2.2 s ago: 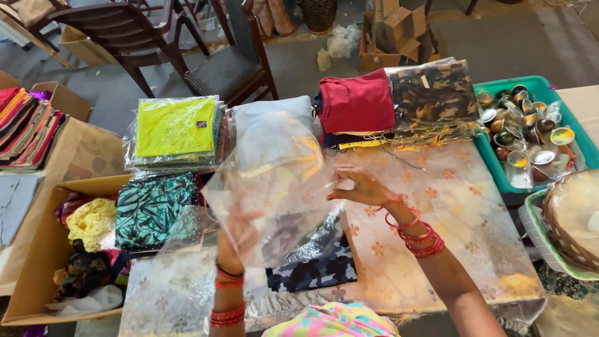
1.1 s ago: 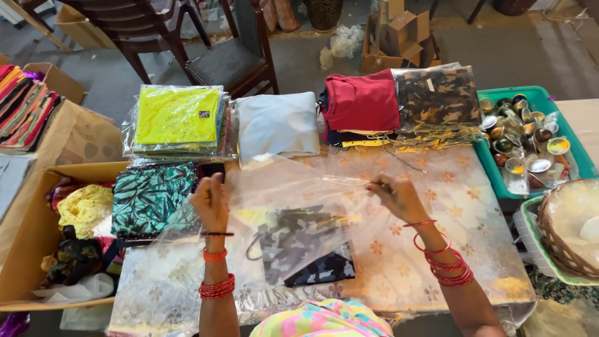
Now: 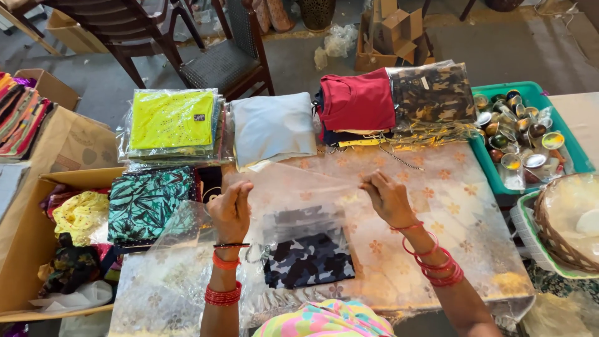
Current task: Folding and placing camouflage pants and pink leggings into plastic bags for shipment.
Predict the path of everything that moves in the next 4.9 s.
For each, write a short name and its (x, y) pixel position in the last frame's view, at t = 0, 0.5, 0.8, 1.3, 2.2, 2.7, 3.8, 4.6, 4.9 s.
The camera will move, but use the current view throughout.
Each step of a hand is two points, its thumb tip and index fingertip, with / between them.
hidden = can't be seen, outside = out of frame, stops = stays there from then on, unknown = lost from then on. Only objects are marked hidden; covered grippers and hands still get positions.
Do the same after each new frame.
clear plastic packing bag: (299, 198) (303, 195) (307, 195) (300, 205) (266, 197) (283, 209) (294, 202) stops
blue-grey camouflage pants: (307, 248) (307, 248) (307, 248) (307, 248) (307, 248) (311, 244) (365, 245) (365, 240) (365, 237)
left hand: (247, 185)/(249, 185) (227, 179)/(231, 179) (226, 166)/(232, 174) (227, 158)/(227, 165) (288, 244)/(286, 240) (295, 213)/(292, 209) (341, 251)/(334, 249) (374, 258)/(358, 254) (373, 269)/(370, 257)
right hand: (362, 184)/(367, 181) (372, 224)/(375, 219) (394, 194)/(389, 189) (374, 186)/(370, 185) (310, 262)/(299, 257) (363, 253)/(363, 249) (392, 223)/(411, 215) (360, 274)/(375, 249) (362, 275)/(379, 253)

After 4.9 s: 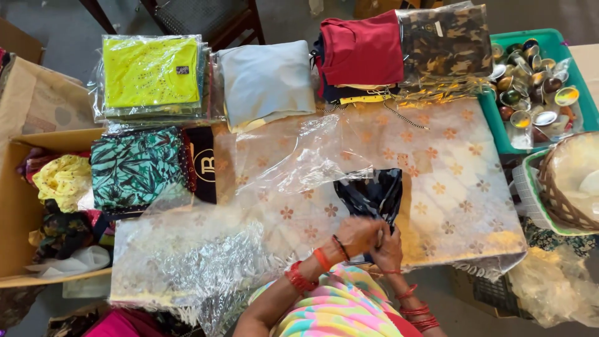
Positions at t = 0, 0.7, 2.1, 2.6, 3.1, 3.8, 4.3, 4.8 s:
clear plastic packing bag: (299, 168) (275, 180) (264, 183) (252, 182) (271, 185) (290, 193) (302, 187) (312, 188)
blue-grey camouflage pants: (374, 206) (374, 207) (324, 221) (318, 219) (288, 193) (304, 191) (311, 185) (315, 186)
left hand: (382, 237)/(379, 224) (308, 212)/(298, 186) (297, 195)/(297, 193) (316, 210)/(319, 204) (344, 230)/(344, 221) (340, 237)/(340, 234) (344, 232)/(345, 228) (354, 234)/(355, 227)
right hand: (368, 241)/(386, 220) (383, 234)/(393, 218) (358, 249)/(347, 232) (343, 243)/(334, 224) (321, 223)/(315, 206) (338, 208)/(334, 193) (345, 193)/(346, 181) (337, 232)/(329, 212)

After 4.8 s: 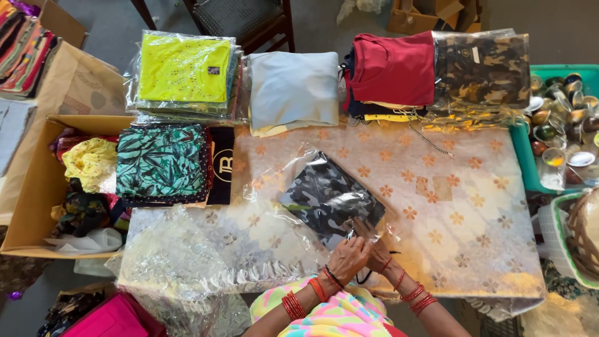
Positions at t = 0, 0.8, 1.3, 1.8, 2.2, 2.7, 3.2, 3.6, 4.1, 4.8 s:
clear plastic packing bag: (328, 201) (310, 197) (303, 201) (311, 205) (312, 203) (312, 206) (307, 205) (308, 205) (310, 203) (349, 196)
blue-grey camouflage pants: (330, 198) (304, 190) (300, 194) (301, 196) (302, 193) (301, 194) (303, 194) (299, 195) (307, 196) (354, 190)
left hand: (365, 253)/(367, 246) (353, 248)/(354, 237) (224, 247)/(198, 239) (314, 274)/(320, 257) (336, 270)/(330, 244) (329, 257)/(325, 251) (338, 268)/(333, 261) (299, 259)/(294, 276) (304, 251)/(303, 249) (299, 216)/(299, 209)
right hand: (347, 248)/(342, 227) (330, 252)/(312, 227) (323, 219)/(322, 195) (397, 238)/(397, 219) (361, 262)/(365, 252) (363, 265)/(367, 263) (318, 210)/(314, 203) (394, 220)/(388, 219) (365, 203)/(365, 203) (380, 244)/(394, 225)

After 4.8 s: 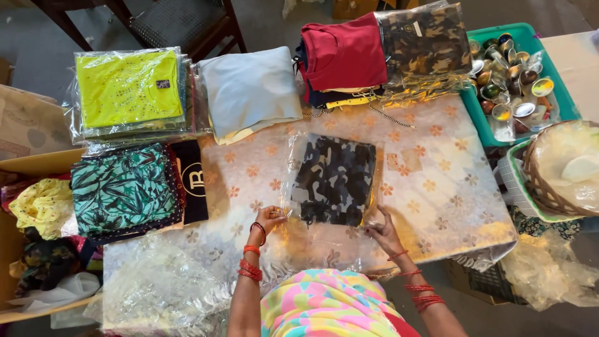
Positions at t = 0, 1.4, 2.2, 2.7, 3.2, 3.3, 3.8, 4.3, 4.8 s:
clear plastic packing bag: (330, 187) (313, 190) (321, 193) (312, 195) (313, 196) (314, 196) (314, 200) (327, 194) (365, 171)
blue-grey camouflage pants: (334, 180) (316, 191) (323, 197) (314, 200) (315, 202) (316, 201) (314, 208) (326, 200) (363, 177)
left hand: (285, 217)/(284, 210) (243, 198)/(235, 195) (302, 215)/(306, 190) (288, 183)/(273, 168) (283, 192)/(264, 179) (278, 191)/(262, 180) (274, 219)/(263, 218) (295, 215)/(296, 215) (331, 192)/(327, 189)
right hand: (368, 229)/(379, 207) (326, 258)/(331, 253) (323, 214)/(334, 191) (338, 148)/(341, 148) (338, 148)/(339, 147) (342, 152)/(342, 151) (350, 204)/(358, 192) (357, 196)/(364, 179) (373, 162)/(368, 137)

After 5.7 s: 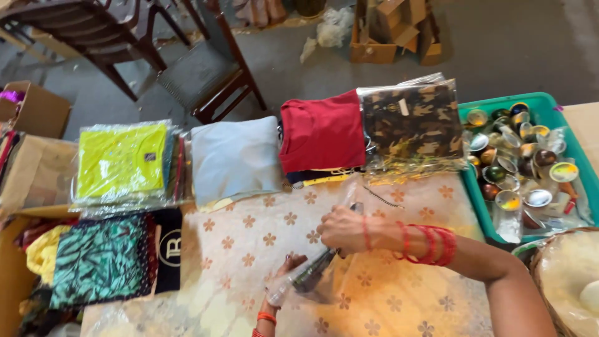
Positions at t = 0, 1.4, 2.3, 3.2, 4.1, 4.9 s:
clear plastic packing bag: (318, 257) (403, 125) (416, 105) stops
blue-grey camouflage pants: (318, 262) (403, 123) (416, 105) stops
crinkled clear plastic bag: (126, 323) (126, 323) (126, 323) outside (95, 308) (45, 336)
left hand: (289, 257)/(305, 257) (332, 243)/(334, 226) outside outside (123, 302)/(123, 302) unknown
right hand: (345, 254)/(336, 241) (411, 172)/(427, 158) (336, 285)/(336, 267) (293, 301)/(317, 276) (290, 301)/(314, 276) (290, 291)/(310, 271)

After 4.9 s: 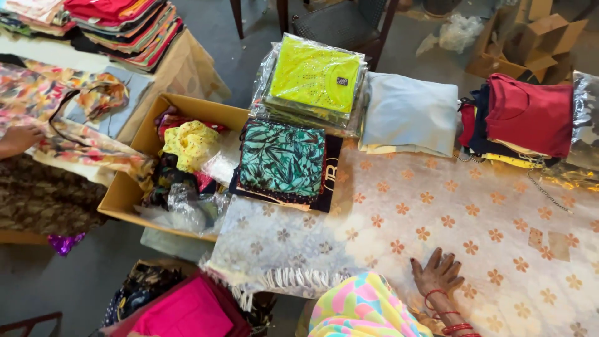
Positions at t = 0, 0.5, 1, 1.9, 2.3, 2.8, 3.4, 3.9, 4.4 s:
pink leggings: hidden (186, 305) (418, 262) (429, 275) (465, 275) (445, 281) (594, 333) outside (488, 250)
right hand: (412, 261)/(441, 249) (415, 275)/(433, 254) (423, 270)/(417, 268) (436, 255)/(424, 249) (500, 285)/(452, 263) (467, 241)/(461, 256) (557, 233)/(547, 236) (481, 223)/(504, 194) (465, 208)/(469, 196)

